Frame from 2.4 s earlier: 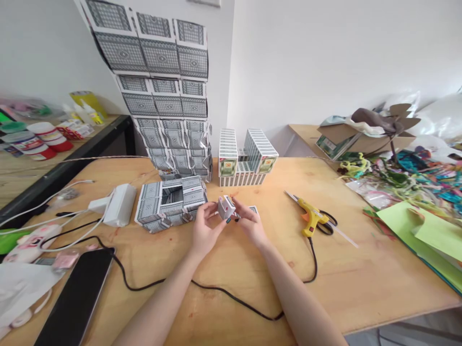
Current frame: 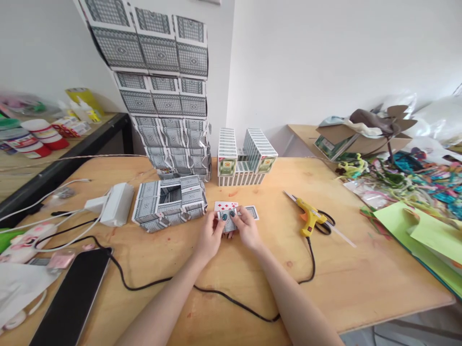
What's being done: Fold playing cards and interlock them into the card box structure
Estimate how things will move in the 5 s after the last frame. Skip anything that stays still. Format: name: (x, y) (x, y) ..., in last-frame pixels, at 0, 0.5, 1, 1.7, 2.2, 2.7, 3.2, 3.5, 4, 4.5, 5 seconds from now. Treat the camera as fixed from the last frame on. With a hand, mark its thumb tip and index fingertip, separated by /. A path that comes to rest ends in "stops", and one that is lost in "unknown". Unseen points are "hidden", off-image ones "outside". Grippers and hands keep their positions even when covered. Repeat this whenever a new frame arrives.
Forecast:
folded grey-patterned playing card unit: (228, 221) (223, 221) (169, 190) stops
eight of diamonds playing card: (226, 207) (226, 207) (226, 207) (235, 209) (232, 211) (226, 223) (224, 227) (220, 223) (221, 219) stops
ace of diamonds playing card: (250, 212) (250, 212) (247, 216) (252, 211) (260, 202) (237, 211) (233, 216) stops
left hand: (224, 220)/(224, 217) (216, 217)/(214, 228) (160, 186)/(160, 189) (231, 214)/(239, 207) (231, 204)/(231, 206) (232, 219)/(231, 215) (228, 218)/(228, 210) (227, 215)/(223, 218) (227, 214)/(228, 215) (227, 216)/(227, 214) (223, 215)/(226, 214)
right hand: (231, 214)/(231, 217) (233, 212)/(229, 225) (245, 210)/(246, 203) (249, 209)/(251, 210) (250, 203)/(252, 205) (238, 212)/(238, 201) (236, 212)/(235, 212) stops

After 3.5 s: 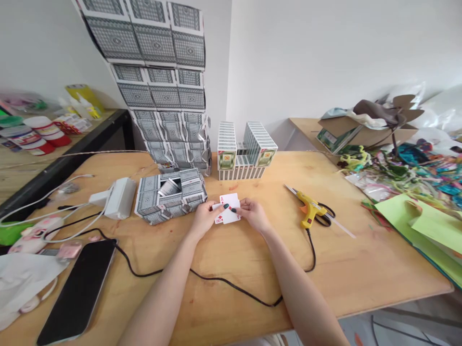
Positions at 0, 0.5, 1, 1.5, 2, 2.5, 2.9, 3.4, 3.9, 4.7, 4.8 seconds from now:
eight of diamonds playing card: (220, 215) (221, 211) (221, 211) (222, 211) (223, 210) (224, 209) (240, 207) (240, 208) (237, 210) (233, 208) (233, 208)
left hand: (227, 208)/(223, 211) (227, 207)/(228, 208) (227, 209)/(227, 207) (223, 208)/(227, 207) (225, 208)/(227, 207) (226, 208)/(228, 204) (228, 207)/(227, 202) (228, 204)/(225, 206) (220, 202)/(220, 211) (217, 200)/(217, 210) (220, 202)/(220, 212)
right hand: (234, 210)/(238, 209) (234, 209)/(235, 207) (234, 209)/(237, 208) (235, 208)/(237, 208) (235, 208)/(238, 206) (236, 207)/(238, 205) (235, 207)/(238, 206) (234, 209)/(239, 207) (231, 211)/(237, 209) (231, 209)/(228, 207) (232, 208)/(229, 207)

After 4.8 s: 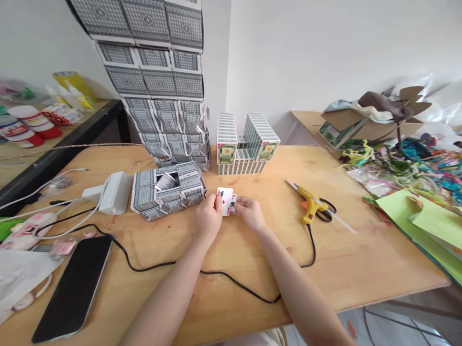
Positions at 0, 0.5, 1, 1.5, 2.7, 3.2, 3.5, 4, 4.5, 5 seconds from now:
ace of diamonds playing card: (224, 202) (236, 198) (237, 201) (227, 202) (229, 205) stops
left hand: (220, 197)/(219, 207) (234, 206)/(234, 211) (230, 205)/(232, 210) (221, 197)/(222, 206) (220, 201)/(223, 196) (220, 200)/(224, 187) (221, 199)/(225, 190) (222, 199)/(225, 194) (222, 200)/(225, 198) (225, 197)/(227, 195)
right hand: (232, 204)/(228, 202) (237, 198)/(233, 197) (246, 192)/(241, 204) (238, 196)/(229, 210) (237, 197)/(233, 196) (237, 198)/(235, 188) (237, 197)/(234, 192) (238, 198)/(233, 198) (238, 201)/(233, 201) (238, 202)/(233, 203)

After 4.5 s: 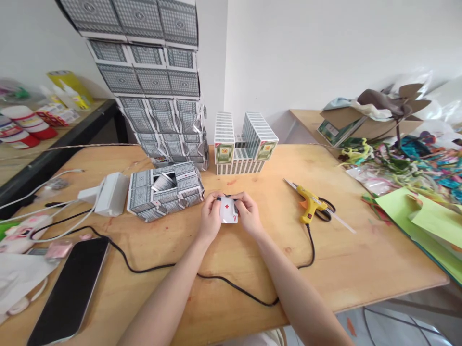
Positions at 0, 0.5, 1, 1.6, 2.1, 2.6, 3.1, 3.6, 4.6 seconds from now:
ace of diamonds playing card: (227, 209) (228, 208) (226, 208) (226, 207) (224, 207) (229, 200) (230, 203) (228, 196) (228, 202)
left hand: (220, 201)/(223, 198) (223, 197)/(225, 195) (223, 200)/(226, 197) (225, 201)/(225, 207) (223, 197)/(221, 209) (230, 200)/(224, 191) (231, 204)/(230, 201) (226, 200)/(227, 200) (220, 197)/(226, 199)
right hand: (236, 202)/(231, 201) (237, 203)/(231, 204) (232, 200)/(231, 198) (231, 203)/(236, 207) (225, 207)/(230, 209) (239, 194)/(238, 198) (238, 197)/(235, 189) (235, 199)/(240, 200) (236, 197)/(235, 198)

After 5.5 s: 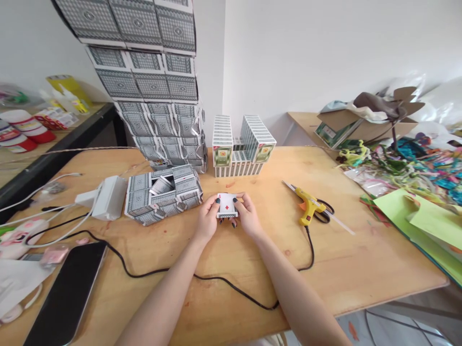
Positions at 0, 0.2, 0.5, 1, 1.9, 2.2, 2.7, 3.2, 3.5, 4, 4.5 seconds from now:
eight of diamonds playing card: (227, 216) (228, 216) (228, 216) (229, 221) hidden hidden hidden (226, 216) (232, 211) (236, 199) (231, 202)
left hand: (221, 202)/(225, 196) (220, 203)/(225, 197) (220, 204)/(224, 202) (220, 208)/(225, 208) (226, 205)/(224, 212) (218, 200)/(219, 201) (219, 204)/(224, 200) (221, 203)/(225, 198) (219, 203)/(221, 198) (225, 208)/(225, 209) (230, 211)/(226, 212)
right hand: (234, 199)/(236, 201) (234, 200)/(236, 199) (234, 203)/(235, 202) (231, 203)/(232, 209) (232, 205)/(233, 209) (228, 207)/(227, 205) (231, 206)/(226, 206) (231, 203)/(227, 206) (235, 200)/(228, 202) (240, 195)/(232, 194) (233, 199)/(230, 194)

